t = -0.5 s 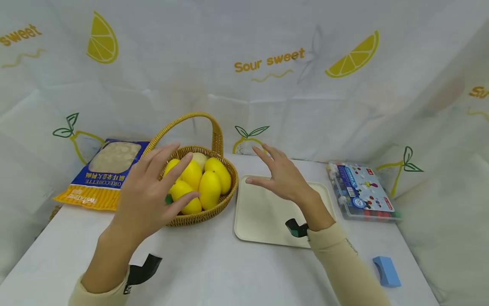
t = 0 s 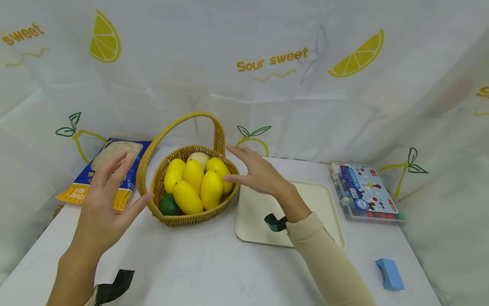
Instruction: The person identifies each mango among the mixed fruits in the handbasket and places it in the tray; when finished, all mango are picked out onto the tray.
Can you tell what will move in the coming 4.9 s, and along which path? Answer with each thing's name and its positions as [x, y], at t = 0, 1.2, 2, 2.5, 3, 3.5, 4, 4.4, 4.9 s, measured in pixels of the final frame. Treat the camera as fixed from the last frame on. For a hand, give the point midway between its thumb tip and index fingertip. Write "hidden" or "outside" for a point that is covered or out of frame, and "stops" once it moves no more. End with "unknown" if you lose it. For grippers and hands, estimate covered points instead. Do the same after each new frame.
yellow mango: [212, 190] [212, 190] [212, 190] [216, 185] [226, 172] [251, 171] [256, 188] [256, 188] [253, 185]
left hand: [149, 177] [149, 191] stops
right hand: [230, 162] [210, 176] [212, 181] [217, 175] [231, 159] [258, 162] [262, 178] [261, 180] [257, 180]

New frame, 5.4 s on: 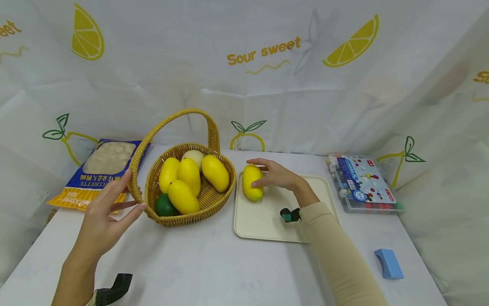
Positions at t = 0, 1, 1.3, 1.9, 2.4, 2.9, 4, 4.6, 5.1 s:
right hand: [255, 174] [262, 164] [257, 160] [232, 157] [215, 160] [209, 163] [210, 179] stops

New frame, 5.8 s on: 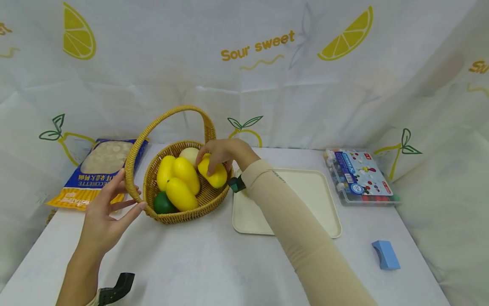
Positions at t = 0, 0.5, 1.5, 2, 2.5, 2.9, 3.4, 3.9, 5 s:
yellow mango: [212, 171] [214, 160] [277, 143] [289, 160] [284, 177] [279, 179] [277, 178] stops
right hand: [207, 170] [209, 158] [279, 139] [292, 155] [286, 170] [282, 173] [281, 172] [280, 173] [284, 165]

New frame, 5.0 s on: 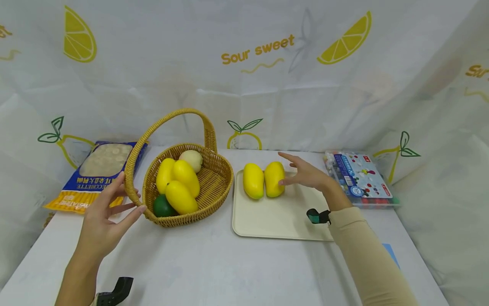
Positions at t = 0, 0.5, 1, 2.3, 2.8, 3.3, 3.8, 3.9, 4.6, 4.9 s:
right hand: [284, 167] [274, 157] [250, 162] [187, 171] [184, 166] [182, 169] [183, 174] [183, 175] [185, 175] [184, 170]

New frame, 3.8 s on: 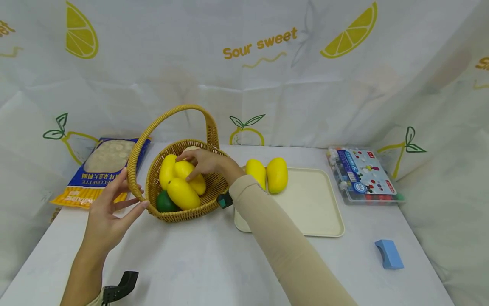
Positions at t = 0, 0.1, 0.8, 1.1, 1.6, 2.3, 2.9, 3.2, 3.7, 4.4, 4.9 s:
yellow mango: [190, 177] [190, 177] [192, 178] [192, 174] [198, 165] [230, 156] [267, 143] [290, 142] [306, 165] [299, 177] [298, 176]
right hand: [185, 171] [185, 172] [187, 171] [187, 166] [194, 153] [224, 142] [262, 130] [290, 129] [308, 154] [304, 170] [304, 168]

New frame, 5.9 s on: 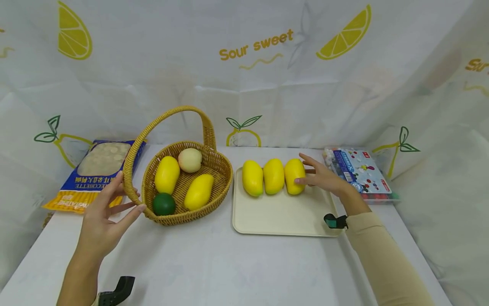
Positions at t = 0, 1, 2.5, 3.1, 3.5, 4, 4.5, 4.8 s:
right hand: [303, 167] [295, 154] [209, 153] [197, 175] [191, 182] [191, 190] [194, 193] [197, 191]

